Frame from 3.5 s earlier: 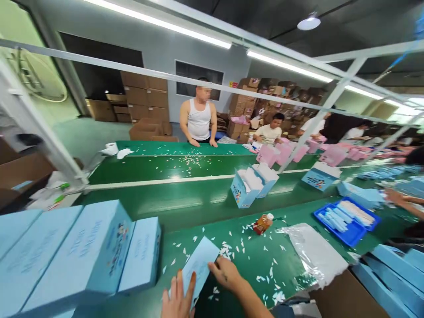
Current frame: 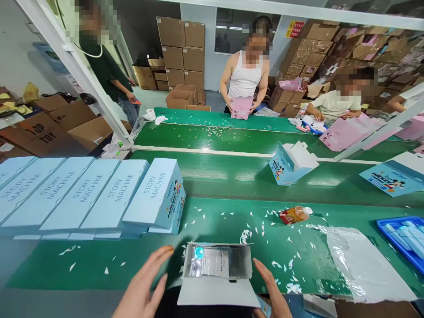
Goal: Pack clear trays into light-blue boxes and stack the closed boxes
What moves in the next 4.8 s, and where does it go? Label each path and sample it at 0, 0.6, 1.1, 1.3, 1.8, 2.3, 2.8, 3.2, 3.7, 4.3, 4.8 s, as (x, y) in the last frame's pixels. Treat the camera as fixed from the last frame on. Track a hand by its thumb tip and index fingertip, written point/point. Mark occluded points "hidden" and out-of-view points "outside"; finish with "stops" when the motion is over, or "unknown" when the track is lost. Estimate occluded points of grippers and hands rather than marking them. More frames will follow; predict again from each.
light-blue Story Machine box: (217, 274) (214, 271) (219, 271) (218, 266) (219, 260) (218, 267) stops
left hand: (163, 278)/(174, 256) (192, 301)/(202, 288) (191, 304)/(203, 298) (193, 286)/(202, 290) (198, 256)/(196, 249) (193, 261)/(202, 259) (202, 284)/(207, 254) (202, 278)/(208, 253) (200, 277)/(209, 253) (197, 277)/(214, 261) (197, 276)/(214, 259)
right hand: (257, 301)/(255, 266) (235, 299)/(231, 288) (238, 305)/(233, 290) (239, 291)/(234, 282) (240, 260)/(245, 252) (248, 262)/(240, 257) (238, 281)/(229, 265) (216, 283)/(209, 274) (243, 247)/(236, 238) (241, 279)/(230, 269) (241, 279)/(231, 268)

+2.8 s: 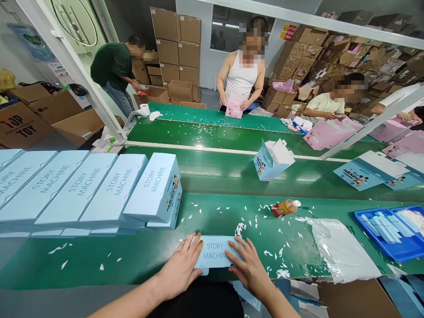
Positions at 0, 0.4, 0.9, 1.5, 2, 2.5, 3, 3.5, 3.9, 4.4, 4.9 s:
light-blue Story Machine box: (215, 253) (220, 250) (220, 249) (217, 250) (216, 249) (218, 248) (215, 250) (215, 248) (215, 248) (211, 249) (215, 231)
left hand: (201, 271)/(205, 244) (200, 266)/(206, 244) (199, 265)/(207, 244) (195, 266)/(212, 250) (196, 265)/(212, 249) (194, 263)/(212, 249) (203, 265)/(214, 246) (199, 265)/(212, 249) (197, 264)/(211, 250) (190, 265)/(210, 251) (200, 259)/(210, 237)
right hand: (235, 267)/(226, 253) (214, 269)/(207, 261) (240, 235)/(233, 228) (237, 266)/(227, 257) (237, 265)/(228, 256) (241, 266)/(228, 254) (243, 268)/(228, 255) (240, 269)/(228, 255) (241, 269)/(228, 257) (242, 272)/(226, 259) (230, 235)/(225, 248)

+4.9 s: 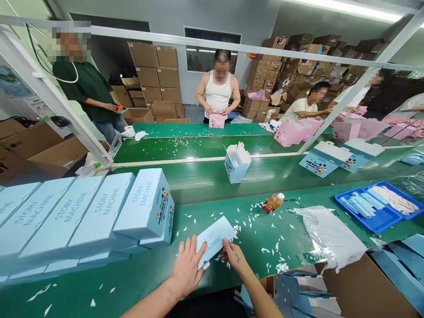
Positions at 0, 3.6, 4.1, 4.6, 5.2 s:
light-blue Story Machine box: (213, 240) (13, 192) stops
light-blue Story Machine box: (237, 163) (210, 145) (208, 183) (206, 247) (206, 276)
right hand: (224, 238)/(222, 254) (213, 169)/(218, 165) unknown

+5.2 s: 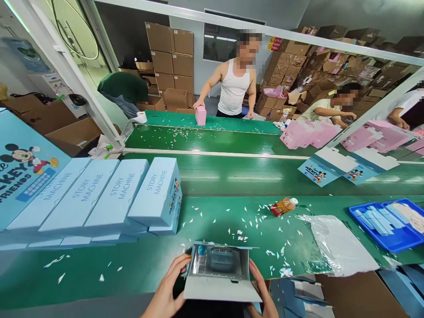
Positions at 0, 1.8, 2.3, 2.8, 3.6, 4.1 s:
light-blue Story Machine box: (220, 274) (220, 261) (222, 258) (225, 260) (222, 259) (221, 258)
left hand: (187, 285)/(192, 259) (192, 257)/(207, 250) (205, 273)/(212, 251) (205, 274)/(212, 252) (198, 273)/(216, 258) (200, 273)/(216, 257)

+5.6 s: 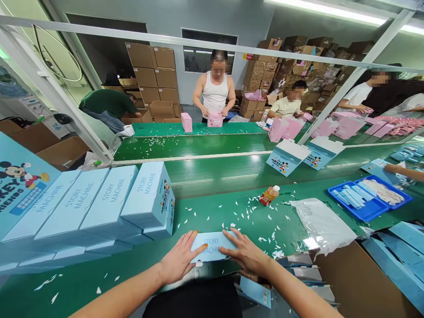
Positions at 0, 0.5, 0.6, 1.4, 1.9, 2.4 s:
light-blue Story Machine box: (212, 246) (212, 247) (212, 249) (209, 237) stops
left hand: (193, 264)/(208, 245) (193, 264)/(208, 246) (191, 264)/(208, 246) (199, 257)/(199, 239) stops
right hand: (236, 258)/(221, 251) (238, 261)/(220, 248) (239, 262)/(220, 247) (221, 229)/(218, 248) (218, 228)/(219, 246) (203, 254)/(202, 270)

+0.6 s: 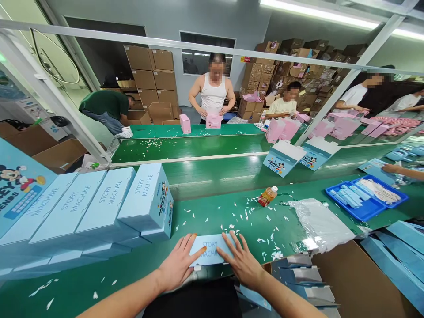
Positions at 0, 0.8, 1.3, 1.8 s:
light-blue Story Machine box: (211, 249) (207, 238) stops
left hand: (190, 265)/(206, 247) (197, 258)/(198, 239) stops
right hand: (237, 262)/(218, 247) (219, 229)/(217, 249) (216, 228)/(217, 247) (201, 255)/(201, 270)

